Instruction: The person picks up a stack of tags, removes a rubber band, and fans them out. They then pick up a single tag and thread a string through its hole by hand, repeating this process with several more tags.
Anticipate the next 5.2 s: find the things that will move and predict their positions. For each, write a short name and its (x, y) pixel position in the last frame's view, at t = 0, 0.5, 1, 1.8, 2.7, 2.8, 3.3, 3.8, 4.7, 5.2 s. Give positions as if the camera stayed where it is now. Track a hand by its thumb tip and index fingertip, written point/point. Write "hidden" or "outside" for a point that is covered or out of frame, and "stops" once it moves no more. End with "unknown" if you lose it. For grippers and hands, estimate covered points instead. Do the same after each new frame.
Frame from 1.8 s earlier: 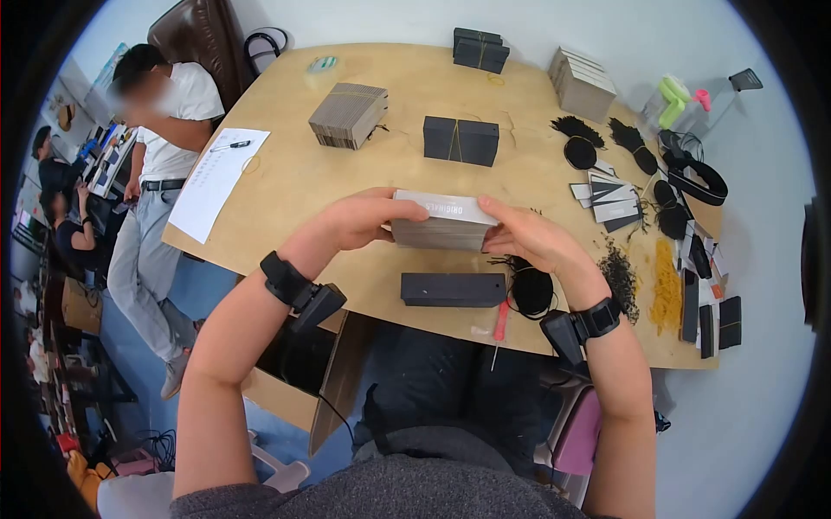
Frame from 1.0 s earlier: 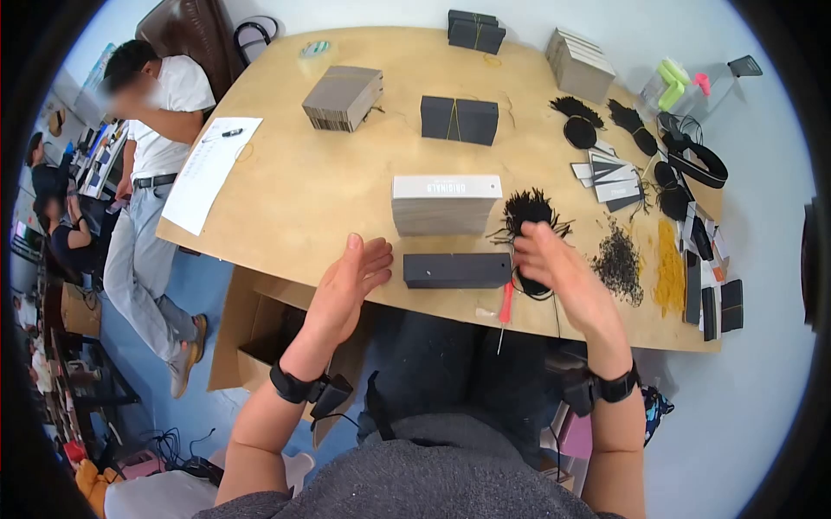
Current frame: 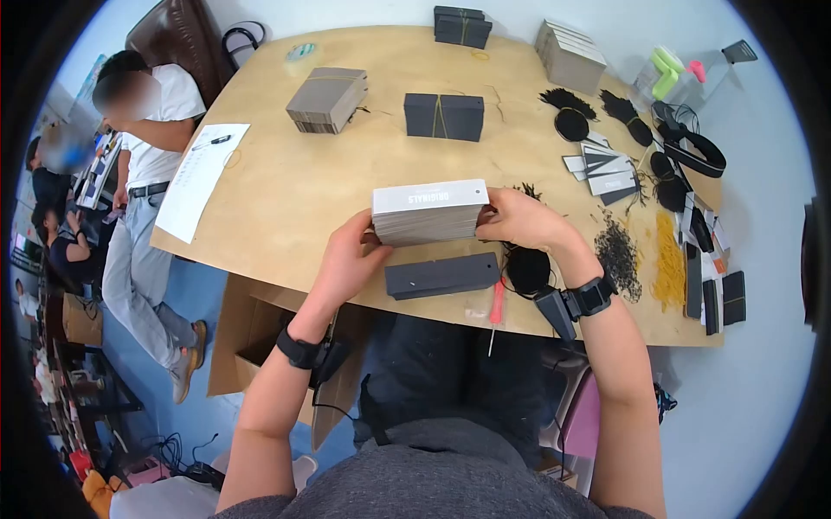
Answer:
black string: hidden (544, 293) (555, 325) (521, 354) (518, 367) (480, 411) (467, 411) (405, 417) (439, 359) (378, 399)
left hand: (390, 251)/(387, 209) (359, 341)/(363, 327) (469, 387)/(482, 384) (504, 346)/(521, 348) (475, 377)/(480, 383) (476, 386)/(477, 393) (466, 406)/(469, 407) (402, 416)/(405, 418) (431, 366)/(438, 361) (370, 403)/(377, 403)
right hand: (478, 233)/(462, 207) (535, 313)/(538, 306) (558, 341)/(570, 336) (527, 484)/(518, 476) (574, 340)/(562, 348) (586, 334)/(569, 339) (477, 392)/(459, 426) (490, 396)/(464, 425) (489, 380)/(464, 410) (484, 364)/(461, 387)

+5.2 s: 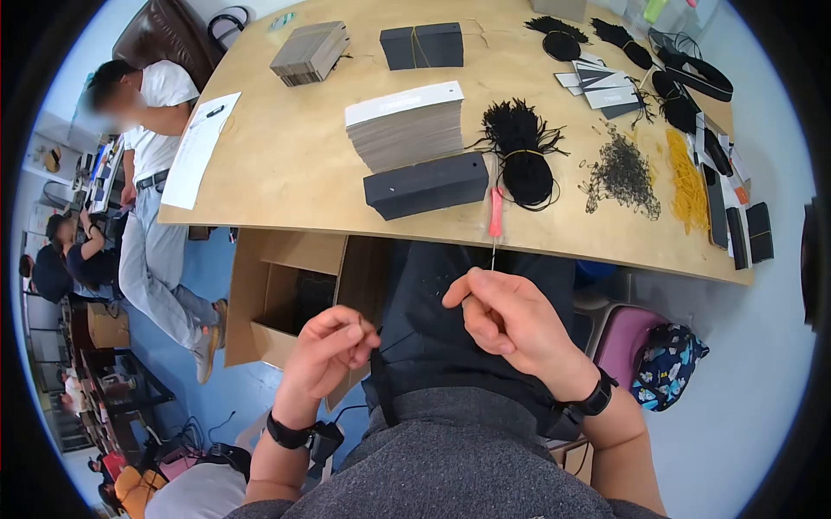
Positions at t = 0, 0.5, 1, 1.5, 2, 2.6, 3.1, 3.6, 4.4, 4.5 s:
black string: (365, 324) (460, 308) (467, 283) (473, 287) (462, 296) (459, 285) (466, 291) (465, 291) (462, 276) (462, 272)
left hand: (356, 329)/(363, 330) (449, 267)/(461, 265) (459, 269)/(465, 268) (457, 283)/(464, 277) (454, 296)/(455, 290) (454, 289)/(453, 287) (460, 294)/(459, 292) (460, 293)/(459, 291) (456, 281)/(457, 277) (457, 277)/(458, 273)
right hand: (476, 269)/(451, 299) (454, 345)/(468, 356) (448, 352)/(461, 341) (485, 297)/(495, 290) (485, 299)/(486, 271) (586, 219)/(593, 216) (597, 173)/(600, 163) (600, 218)/(604, 210) (610, 198)/(608, 190) (609, 200)/(607, 192)

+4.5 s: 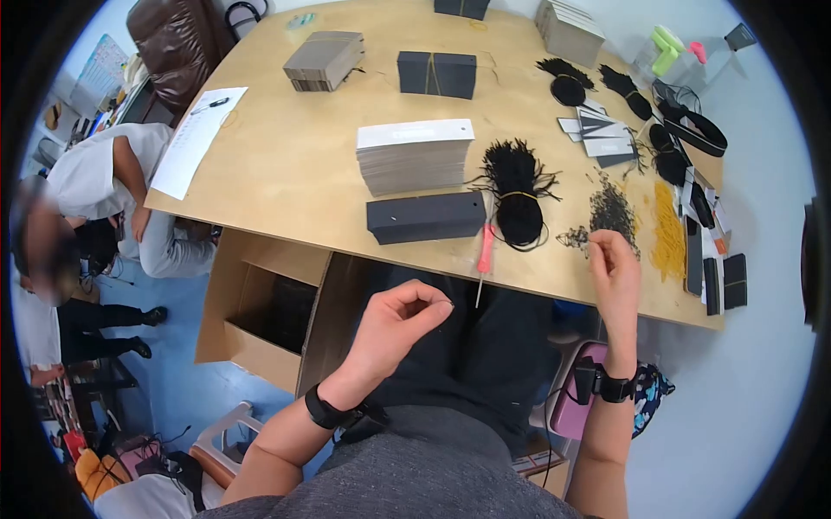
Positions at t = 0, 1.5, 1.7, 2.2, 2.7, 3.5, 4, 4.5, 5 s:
black string: (452, 305) (444, 323) (451, 308) (451, 322) (450, 321) (447, 311) (452, 312) (463, 319) (453, 332)
small black safety pin: (587, 245) (470, 300) (455, 312) (463, 325) (455, 322) (456, 307) (456, 311) (477, 316) hidden
left hand: (447, 309)/(448, 305) (431, 319)/(444, 315) (441, 320)/(448, 308) (444, 326)/(445, 320) (442, 318)/(451, 317) (435, 315)/(438, 311) (440, 317)/(449, 308) (443, 320)/(454, 315) (433, 325)/(441, 318)
right hand: (594, 247)/(593, 240) (480, 306)/(486, 301) (460, 323)/(468, 321) (469, 331)/(473, 316) (467, 325)/(468, 313) (465, 311)/(471, 302) (465, 316)/(470, 312) (485, 319)/(493, 311) (472, 334)/(473, 277)

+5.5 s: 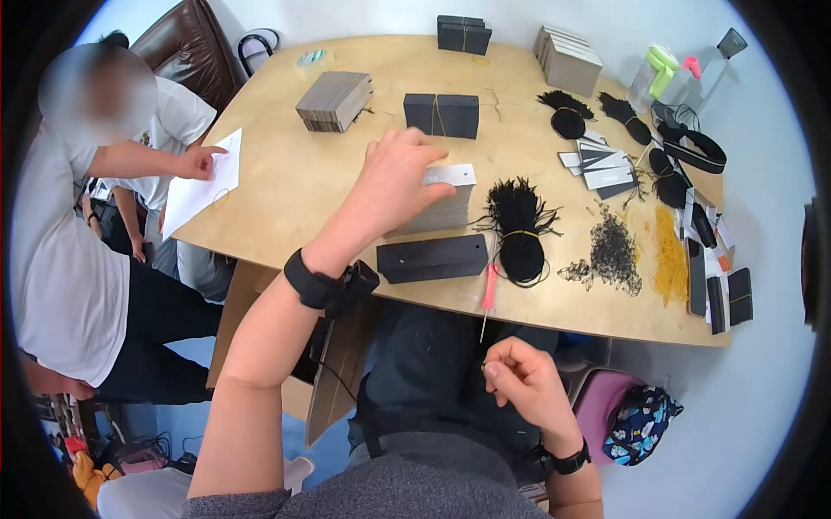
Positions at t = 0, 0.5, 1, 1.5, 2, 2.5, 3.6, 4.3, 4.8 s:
black string: (482, 367) (483, 383) (483, 387) (488, 393) (480, 390) (478, 388) (489, 344) (483, 354) (488, 353)
white hang tag: (439, 176) (440, 206) (450, 243) (457, 340) (454, 339) (454, 339) (459, 334) (447, 357) (442, 359)
left hand: (443, 179)/(445, 151) (442, 219)/(444, 186) (453, 255)/(455, 228) (464, 354)/(474, 325) (466, 345)/(470, 329) (466, 346)/(473, 331) (472, 340)/(478, 332) (455, 364)/(465, 353) (451, 365)/(462, 356)
right hand: (486, 364)/(486, 369) (488, 378)/(489, 380) (489, 385)/(489, 386) (494, 393)/(494, 394) (486, 389)/(486, 391) (482, 388)/(484, 389) (499, 352)/(501, 352) (506, 350)/(499, 339) (512, 334)/(501, 350)

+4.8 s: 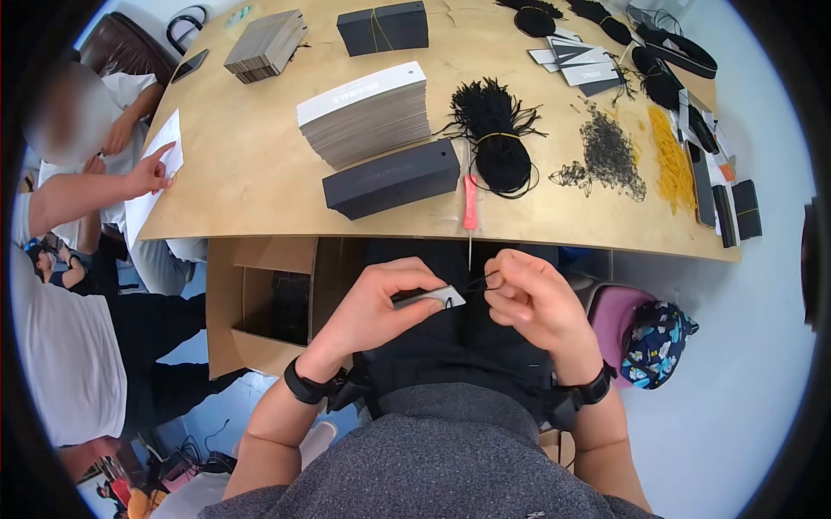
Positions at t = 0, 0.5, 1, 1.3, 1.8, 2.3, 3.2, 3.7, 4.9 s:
black string: (480, 284) (457, 310) (476, 298) (501, 328) (236, 156) (284, 132) stops
white hang tag: (426, 300) (422, 305) (422, 315) (415, 337) (251, 226) (268, 196) stops
black string: hidden hidden hidden hidden hidden hidden (507, 245) (483, 255) (469, 268)
left hand: (438, 305)/(448, 292) (440, 304)/(448, 285) (439, 316)/(449, 294) (422, 346)/(442, 315) (238, 210)/(237, 167) (253, 195)/(248, 166) (480, 245)/(504, 253) (474, 253)/(488, 258) (463, 266)/(465, 261)
right hand: (505, 257)/(494, 278) (461, 322)/(465, 304) (497, 296)/(496, 296) (554, 297)/(556, 305) (494, 321)/(475, 302) (531, 219)/(532, 211) (490, 297)/(493, 294) (471, 327)/(475, 310) (559, 182)/(567, 180)

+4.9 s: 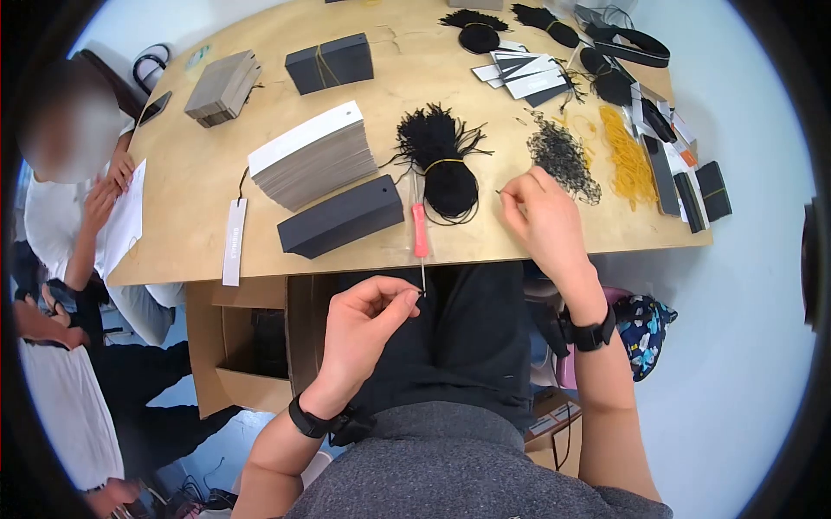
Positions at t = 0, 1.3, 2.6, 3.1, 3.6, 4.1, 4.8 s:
black string: (421, 296) (418, 290) (415, 307) (411, 315) (403, 292) (403, 293) (410, 301)
small black safety pin: (499, 192) (424, 290) (418, 304) (412, 311) (405, 292) (404, 293) (418, 294)
left hand: (414, 294)/(416, 289) (409, 288)/(415, 286) (402, 307)/(406, 294) (397, 305)/(413, 300) (399, 301)/(394, 294) (395, 297)/(398, 292) (396, 304)/(411, 289)
right hand: (505, 199)/(514, 196) (431, 285)/(426, 304) (424, 313)/(425, 303) (423, 311)/(412, 296) (418, 298)/(417, 284) (413, 303)/(416, 292) (433, 295)/(429, 291)

